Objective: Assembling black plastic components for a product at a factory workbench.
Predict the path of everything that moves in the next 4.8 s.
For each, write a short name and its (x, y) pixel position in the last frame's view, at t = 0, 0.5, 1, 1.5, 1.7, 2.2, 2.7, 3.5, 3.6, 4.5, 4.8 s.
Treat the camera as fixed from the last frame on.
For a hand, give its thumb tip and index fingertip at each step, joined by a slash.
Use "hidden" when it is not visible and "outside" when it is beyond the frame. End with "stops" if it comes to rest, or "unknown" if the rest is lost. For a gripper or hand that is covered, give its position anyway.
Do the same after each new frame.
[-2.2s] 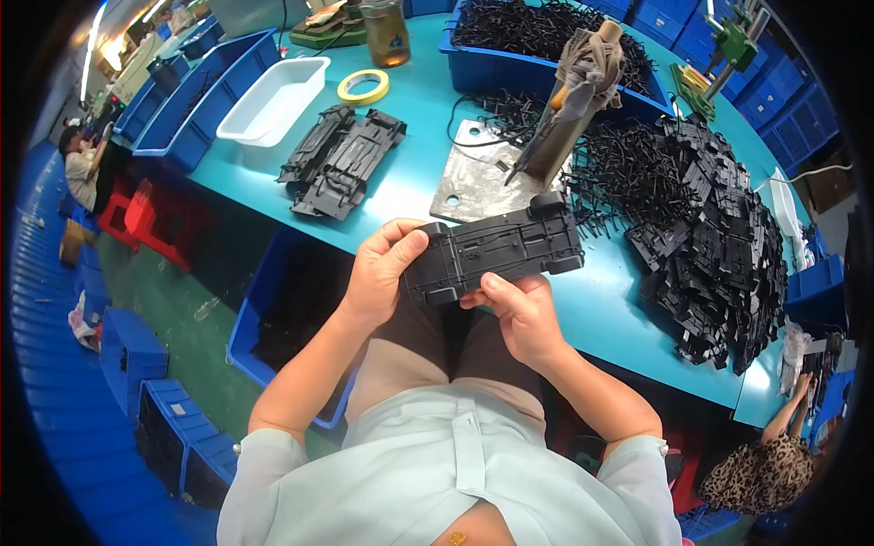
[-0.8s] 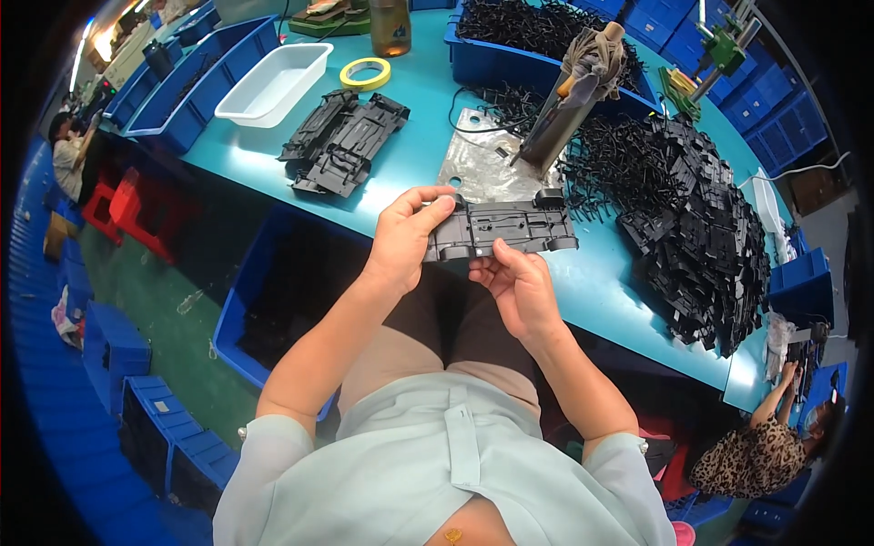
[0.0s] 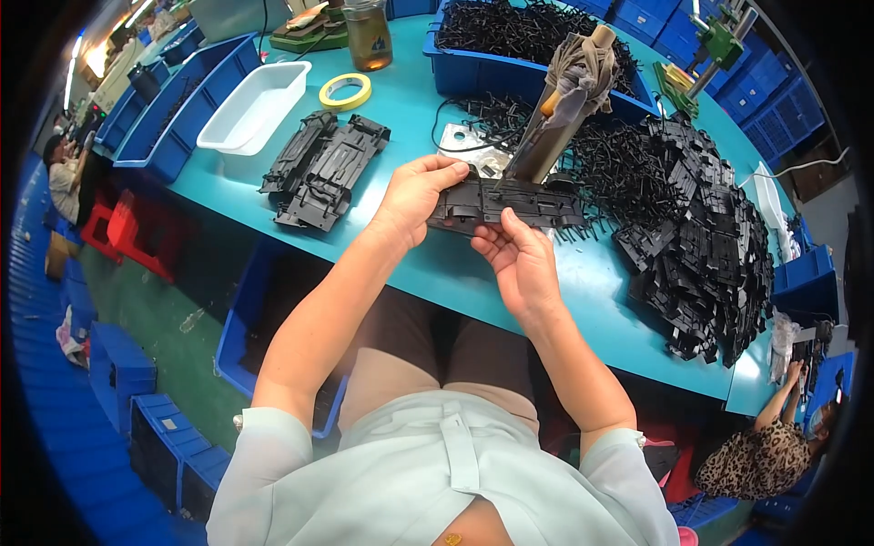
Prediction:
black plastic toy car chassis: (507, 205) (510, 201) (505, 203) (517, 228) (526, 230) (396, 269) (351, 315) (375, 329) (407, 333) (502, 258) (510, 234)
left hand: (462, 161)/(464, 168) (466, 155)/(467, 162) (469, 157)/(470, 159) (474, 192)/(477, 192) (460, 211)/(457, 194) (396, 253)/(438, 230) (373, 262)/(434, 248) (374, 265)/(425, 244) (383, 265)/(418, 245) (441, 233)/(452, 217) (452, 207)/(461, 196)
right hand: (509, 209)/(494, 213) (514, 206)/(499, 207) (514, 205)/(501, 206) (520, 235)/(508, 237) (512, 250)/(504, 245) (434, 313)/(427, 293) (420, 332)/(420, 319) (416, 335)/(424, 325) (421, 332)/(425, 322) (486, 272)/(472, 263) (497, 246)/(480, 236)

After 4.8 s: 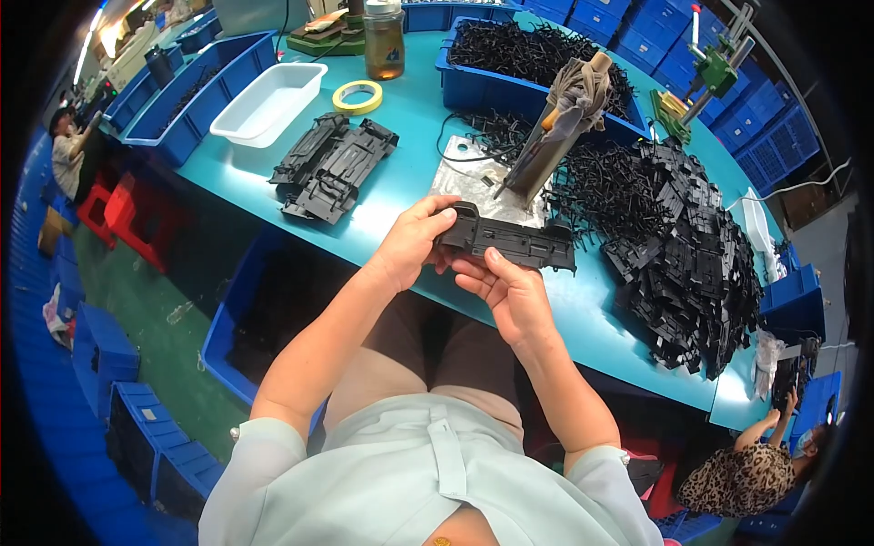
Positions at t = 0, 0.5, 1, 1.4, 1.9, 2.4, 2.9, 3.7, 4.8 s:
black plastic toy car chassis: (505, 239) (517, 213) (520, 206) stops
left hand: (452, 210)/(461, 203) (467, 184)/(476, 182) (468, 175)/(478, 175) stops
right hand: (492, 249)/(477, 240) (509, 214)/(490, 212) (514, 204)/(493, 204) stops

